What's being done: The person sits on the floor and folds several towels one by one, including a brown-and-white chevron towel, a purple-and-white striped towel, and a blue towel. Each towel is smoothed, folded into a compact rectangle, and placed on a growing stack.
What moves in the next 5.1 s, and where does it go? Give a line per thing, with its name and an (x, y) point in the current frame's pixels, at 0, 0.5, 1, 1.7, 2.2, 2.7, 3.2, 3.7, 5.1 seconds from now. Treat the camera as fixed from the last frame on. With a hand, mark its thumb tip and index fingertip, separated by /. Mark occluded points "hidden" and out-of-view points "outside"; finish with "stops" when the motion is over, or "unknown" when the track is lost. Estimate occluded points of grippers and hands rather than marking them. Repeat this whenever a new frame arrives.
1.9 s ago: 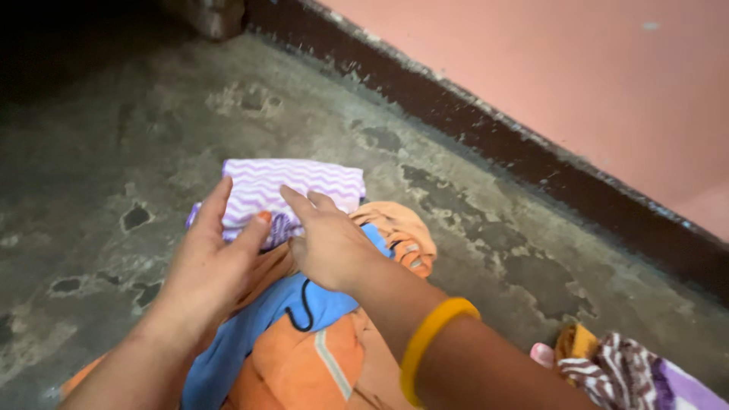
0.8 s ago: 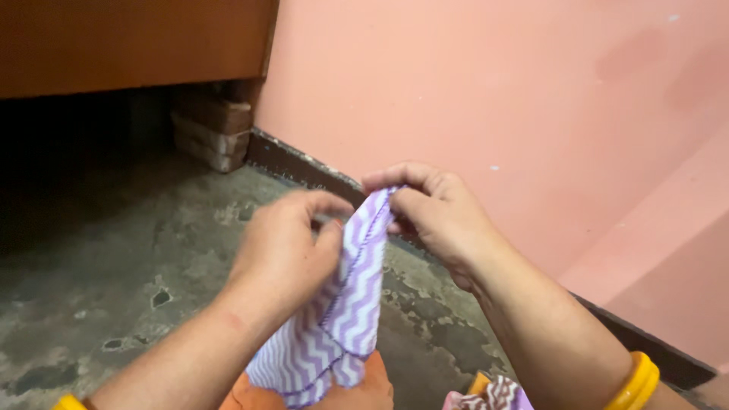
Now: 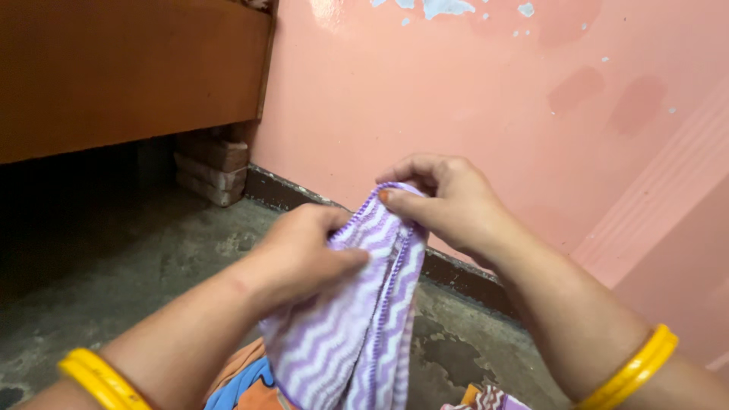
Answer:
purple-and-white chevron towel: (347, 313) (343, 305) (401, 280) (398, 331) (420, 305) (403, 306) (392, 310) (406, 297) (377, 325)
left hand: (367, 256)/(358, 242) (391, 193)/(384, 188) (332, 272)/(329, 281) (441, 196)/(417, 176) (408, 216)/(408, 218) (389, 199)/(394, 206) (403, 200)/(396, 210) (326, 257)/(317, 265) (390, 228)/(398, 230)
right hand: (391, 199)/(385, 184) (417, 222)/(401, 189) (490, 162)/(478, 169) (411, 221)/(401, 216) (443, 155)/(434, 167) (466, 176)/(456, 171) (438, 211)/(434, 205) (479, 186)/(462, 194) (427, 248)/(424, 241)

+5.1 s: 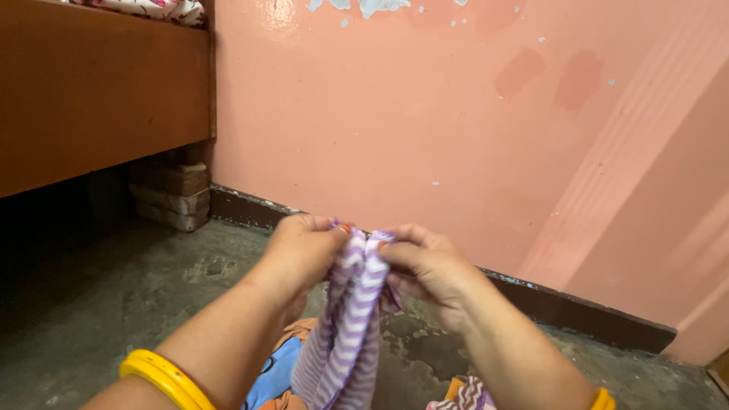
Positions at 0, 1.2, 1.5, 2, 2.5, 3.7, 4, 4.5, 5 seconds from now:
purple-and-white chevron towel: (345, 330) (348, 334) (337, 332) (320, 308) (321, 314) (324, 314) (320, 279) outside (311, 391)
left hand: (345, 231)/(356, 232) (353, 230)/(365, 238) (355, 239)/(353, 225) (339, 189)/(353, 177) (240, 211)/(250, 210) (246, 236)/(257, 229) (221, 261)/(230, 252) outside (272, 399)/(254, 387)
right hand: (384, 247)/(383, 240) (363, 240)/(371, 232) (375, 253)/(366, 222) (382, 335)/(371, 302) (423, 263)/(422, 260) (405, 242)/(393, 236) (407, 257)/(391, 253) outside (366, 398)/(362, 400)

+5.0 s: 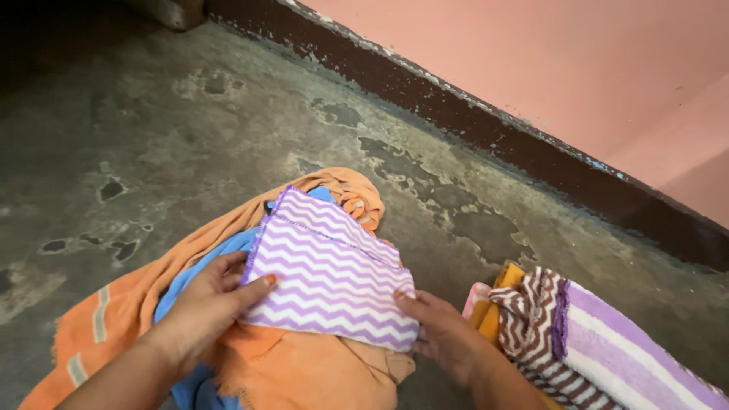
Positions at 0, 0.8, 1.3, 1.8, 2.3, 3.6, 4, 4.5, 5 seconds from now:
purple-and-white chevron towel: (328, 273) (322, 263) (322, 259) (314, 310) (318, 283) (353, 218) (224, 270) (256, 238) (415, 250)
left hand: (276, 274)/(251, 254) (249, 315)/(281, 273) (260, 286)/(272, 264) (248, 265)/(253, 273) (253, 283)/(245, 229) (245, 242)/(256, 249) (235, 219)/(272, 232) (234, 194)/(276, 222) (377, 223)/(375, 210)
right hand: (400, 295)/(388, 295) (391, 334)/(378, 294) (392, 312)/(387, 290) (400, 288)/(380, 292) (389, 305)/(399, 261) (356, 228)/(353, 206) (206, 313)/(230, 234) (388, 217)/(354, 213) (525, 240)/(499, 232)

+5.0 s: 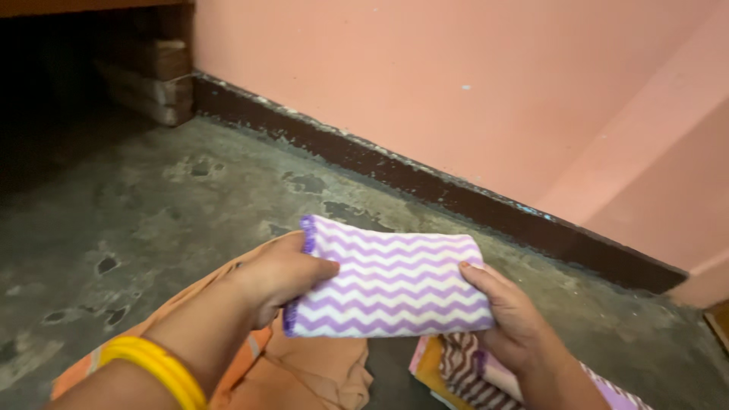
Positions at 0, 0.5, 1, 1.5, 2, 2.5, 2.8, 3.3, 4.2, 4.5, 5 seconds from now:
purple-and-white chevron towel: (387, 281) (517, 321) (581, 378) (565, 386) (558, 382) (558, 382) (558, 382) (558, 382) hidden hidden hidden
blue towel with black trim: (244, 288) (244, 288) (244, 288) (244, 288) (244, 288) (244, 288) (244, 288) (284, 286) (405, 177) hidden hidden
left hand: (336, 267)/(337, 255) (487, 294)/(477, 272) (553, 354)/(558, 308) (548, 375)/(547, 339) outside/(594, 371) (596, 407)/(582, 361) (389, 300)/(372, 272) (253, 305)/(228, 293) outside outside unknown
right hand: (465, 266)/(447, 261) (641, 342)/(624, 323) outside/(702, 385) outside/(684, 408) (612, 403)/(617, 371) (601, 399)/(608, 368) (561, 337)/(559, 314) (325, 271)/(314, 240) (424, 54)/outside outside (453, 215)/(412, 188)

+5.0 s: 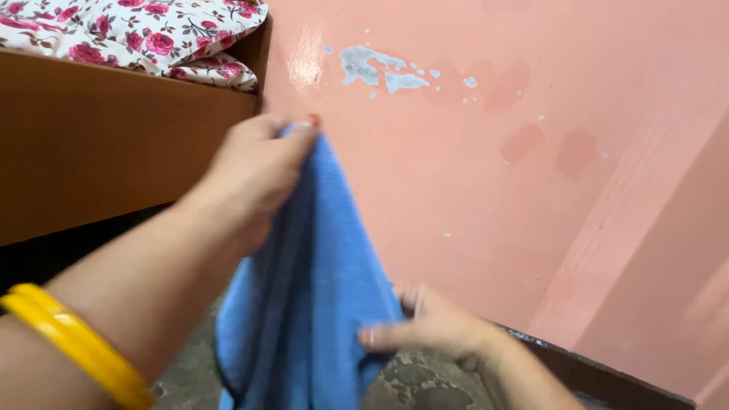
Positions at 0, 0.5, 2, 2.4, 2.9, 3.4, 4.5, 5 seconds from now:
blue towel with black trim: (308, 296) (342, 271) (349, 294) (371, 318) (393, 292) (376, 312) (378, 314) (363, 340)
left hand: (318, 121)/(331, 142) (329, 233)/(337, 188) (321, 233)/(313, 245) (312, 272)/(321, 274) (340, 298)/(328, 302) (393, 213)/(398, 204) (335, 292)/(330, 290) (382, 233)/(393, 225)
right hand: (365, 335)/(358, 323) (409, 140)/(402, 115) (430, 173)/(411, 193) (487, 171)/(468, 180) (481, 148)/(465, 177) (397, 240)/(388, 218) (467, 164)/(460, 165) (386, 253)/(382, 247)

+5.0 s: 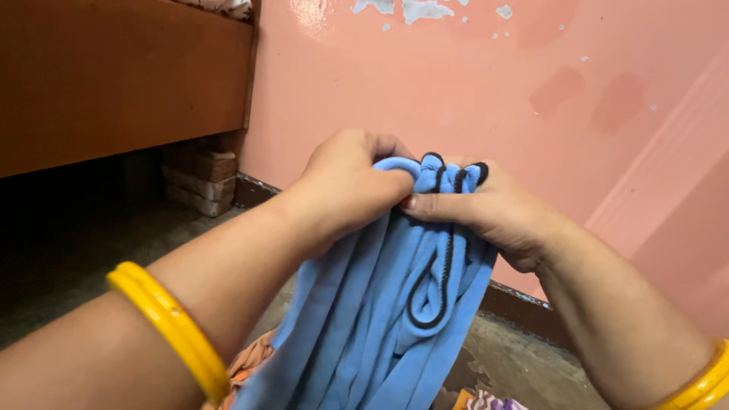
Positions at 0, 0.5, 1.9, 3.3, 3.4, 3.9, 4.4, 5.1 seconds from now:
blue towel with black trim: (382, 302) (416, 222) (352, 354) (335, 309) (337, 309) (323, 296) (336, 288) (338, 290)
left hand: (406, 184)/(417, 174) (272, 201)/(269, 197) (364, 264)/(364, 272) (377, 179)/(388, 191) (375, 180)/(387, 193) (352, 154)/(364, 167) (223, 128)/(231, 140) (394, 175)/(387, 183)
right hand: (410, 208)/(403, 200) (552, 47)/(534, 43) (374, 281)/(378, 276) (376, 282)/(387, 263) (378, 280)/(391, 265) (371, 341)/(368, 340) (434, 253)/(440, 243) (381, 295)/(377, 292)

